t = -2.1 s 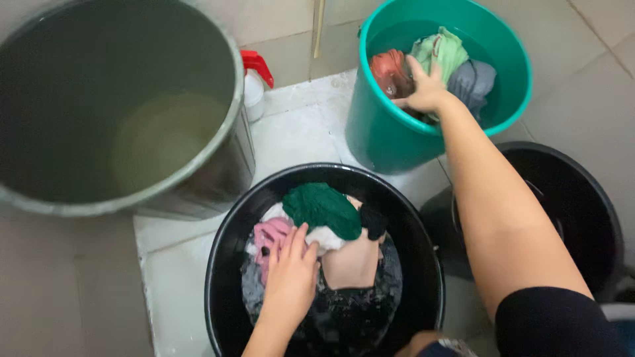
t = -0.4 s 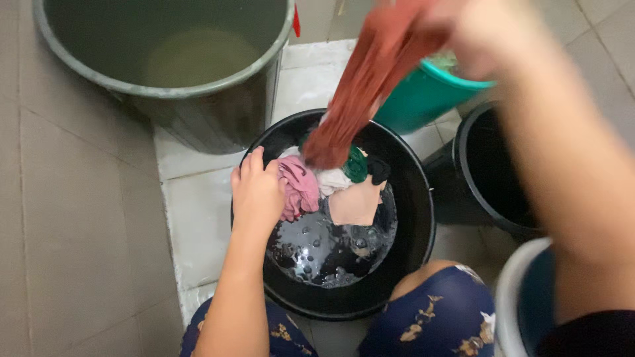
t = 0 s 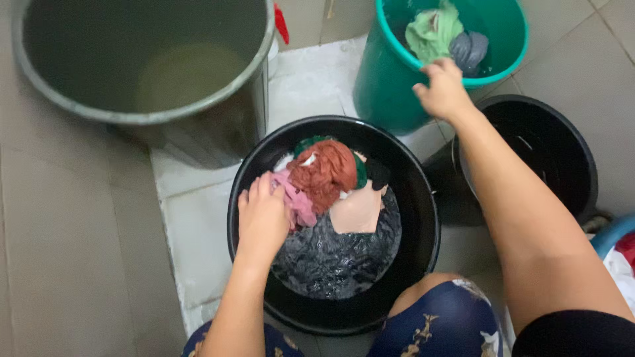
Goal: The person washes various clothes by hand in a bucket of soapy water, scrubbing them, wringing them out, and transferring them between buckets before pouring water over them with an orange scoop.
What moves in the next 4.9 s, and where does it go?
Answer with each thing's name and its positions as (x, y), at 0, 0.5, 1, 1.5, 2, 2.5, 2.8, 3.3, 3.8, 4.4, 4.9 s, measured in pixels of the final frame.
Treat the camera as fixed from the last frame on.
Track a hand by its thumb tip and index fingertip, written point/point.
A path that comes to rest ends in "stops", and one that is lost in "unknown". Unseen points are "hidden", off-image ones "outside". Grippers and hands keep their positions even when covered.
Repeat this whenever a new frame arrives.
bunch of light green and gray clothes: (444, 40) (444, 40) (404, 50) (401, 59) (549, 3) (458, 185) (338, 181) (298, 218) stops
navy garment: hidden hidden hidden hidden hidden hidden (474, 58) (474, 58) (367, 89) (354, 90) hidden
teal plastic bucket: (439, 55) (439, 39) (412, 40) (421, 35) (501, 41) (501, 41) (501, 41) (440, 77) (404, 75) (393, 76) (433, 89)
left hand: (285, 208)/(278, 185) (359, 131)/(353, 125) (362, 74)/(335, 58) (369, 76)/(340, 62) (418, 138)/(369, 102) (352, 236)/(289, 138) (311, 197)/(288, 177) (355, 161)/(338, 148) (355, 119)/(329, 81) (348, 123)/(318, 88) (322, 174)/(307, 155)
right hand: (416, 88)/(423, 69) (424, 64)/(427, 81) (391, 79)/(407, 41) (412, 57)/(420, 44) outside (472, 113)/(488, 76) (346, 171)/(342, 147) (413, 107)/(417, 123) (376, 117)/(377, 91) (358, 92)/(352, 79) unknown

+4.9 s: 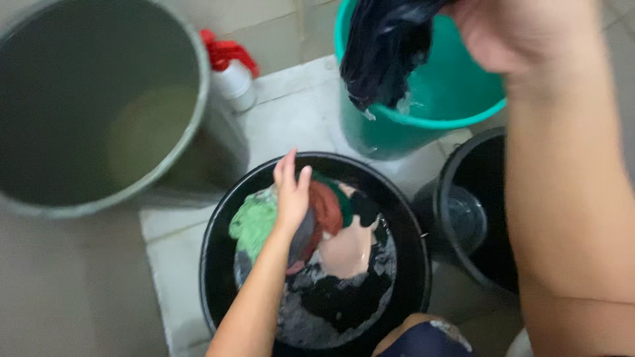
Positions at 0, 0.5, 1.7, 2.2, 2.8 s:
teal plastic bucket: (427, 79) (427, 79) (412, 84) (403, 102) (397, 114)
left hand: (306, 168)/(291, 147) (250, 189)/(250, 179) (370, 128)/(347, 98) (362, 166)/(340, 139) (362, 186)/(332, 159)

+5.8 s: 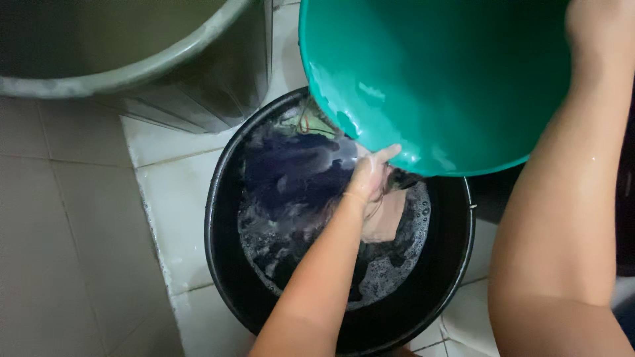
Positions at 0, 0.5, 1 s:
teal plastic bucket: (437, 74) (401, 77) (399, 84)
left hand: (400, 147)/(391, 130) (380, 142)/(356, 122) (382, 155)/(370, 141)

